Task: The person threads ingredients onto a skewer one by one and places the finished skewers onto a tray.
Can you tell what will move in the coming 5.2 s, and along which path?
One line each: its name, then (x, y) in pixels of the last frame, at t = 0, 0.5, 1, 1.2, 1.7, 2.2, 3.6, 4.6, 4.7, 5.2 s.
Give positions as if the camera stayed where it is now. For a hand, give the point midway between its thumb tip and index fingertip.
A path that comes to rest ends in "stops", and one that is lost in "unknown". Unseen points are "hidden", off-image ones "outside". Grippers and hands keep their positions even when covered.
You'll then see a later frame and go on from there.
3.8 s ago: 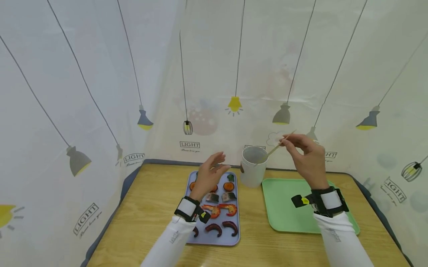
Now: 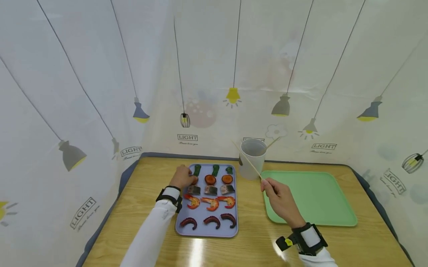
wooden skewer: (253, 167) (258, 167) (259, 166) (259, 166) (255, 173) (235, 185) (233, 190) (221, 181) stops
round orange-brown food slice: (194, 180) (193, 180) (191, 172) (191, 165) (198, 162) (204, 165) (207, 172) (231, 188) stops
left hand: (195, 177) (195, 177) (196, 171) (197, 163) (200, 157) (204, 160) (209, 168) (230, 182) stops
right hand: (261, 183) (264, 184) (266, 184) (266, 183) (262, 188) (252, 201) (249, 204) (239, 200) stops

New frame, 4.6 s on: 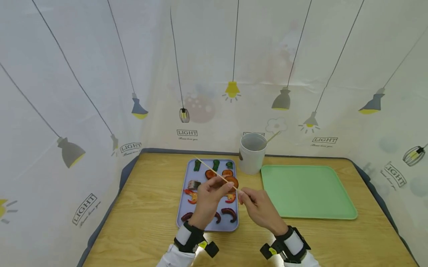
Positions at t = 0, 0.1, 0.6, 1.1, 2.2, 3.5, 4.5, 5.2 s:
wooden skewer: (221, 177) (220, 176) (221, 176) (224, 173) (243, 173) (247, 174) (247, 174) (235, 184)
round orange-brown food slice: (231, 184) (230, 184) (231, 184) (234, 181) (250, 181) (254, 180) (255, 182) (246, 192)
round orange-brown food slice: (211, 174) (211, 174) (211, 174) (211, 174) (211, 174) (211, 175) (208, 157) (206, 165)
left hand: (230, 178) (231, 178) (231, 178) (226, 173) (215, 163) (213, 170) (208, 152) (206, 159)
right hand: (239, 195) (239, 194) (239, 194) (242, 192) (257, 191) (260, 191) (261, 192) (254, 201)

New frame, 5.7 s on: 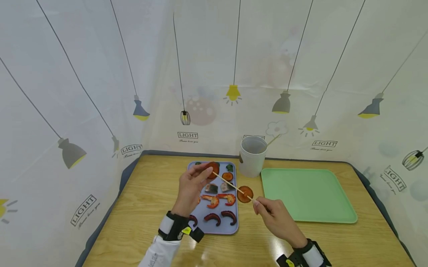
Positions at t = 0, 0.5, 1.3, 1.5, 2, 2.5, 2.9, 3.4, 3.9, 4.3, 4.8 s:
wooden skewer: (235, 188) (235, 188) (228, 186) (227, 186) (226, 185) (230, 183) (239, 176) (247, 176) (248, 176) stops
round orange-brown food slice: (245, 194) (245, 196) (238, 195) (238, 193) (237, 193) (240, 190) (249, 186) (258, 186) stops
round orange-brown food slice: (212, 170) (213, 173) (220, 181) (220, 181) (220, 181) (224, 178) (234, 172) (243, 172) stops
left hand: (211, 165) (212, 168) (220, 177) (221, 177) (220, 177) (219, 170) (215, 163) (224, 163) (230, 168) (229, 171) (229, 174)
right hand: (253, 204) (253, 206) (247, 205) (246, 203) (245, 203) (249, 200) (257, 196) (265, 196) stops

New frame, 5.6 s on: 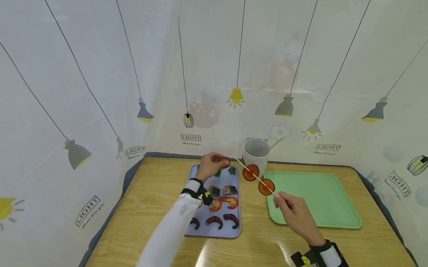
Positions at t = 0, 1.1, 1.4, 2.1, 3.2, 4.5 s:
wooden skewer: (257, 178) (247, 183) (246, 186) (245, 187) (266, 178) (336, 195)
round orange-brown food slice: (266, 187) (259, 193) (258, 194) (257, 195) (275, 188) (339, 202)
round orange-brown food slice: (251, 172) (242, 179) (240, 181) (239, 183) (260, 173) (332, 189)
round orange-brown food slice: (224, 162) (218, 164) (218, 167) (222, 171) (249, 162) (325, 179)
left hand: (227, 158) (217, 159) (217, 162) (221, 167) (238, 167) (265, 194)
right hand: (273, 197) (267, 203) (266, 205) (265, 205) (281, 199) (337, 207)

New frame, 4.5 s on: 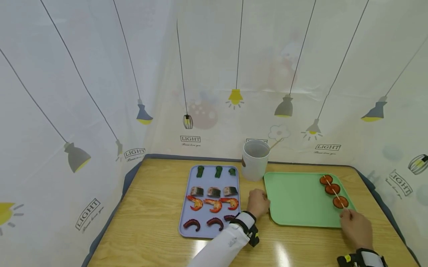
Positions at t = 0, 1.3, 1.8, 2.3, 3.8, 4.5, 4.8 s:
wooden skewer: (336, 195) (338, 197) (338, 197) hidden (343, 204) stops
wooden skewer: hidden hidden hidden hidden (248, 150) (244, 146) (241, 141)
left hand: (265, 195) (265, 195) (265, 193) (250, 171) (245, 142) (238, 133) (231, 127)
right hand: (338, 208) (341, 211) (343, 204) (310, 174) (257, 154) stops

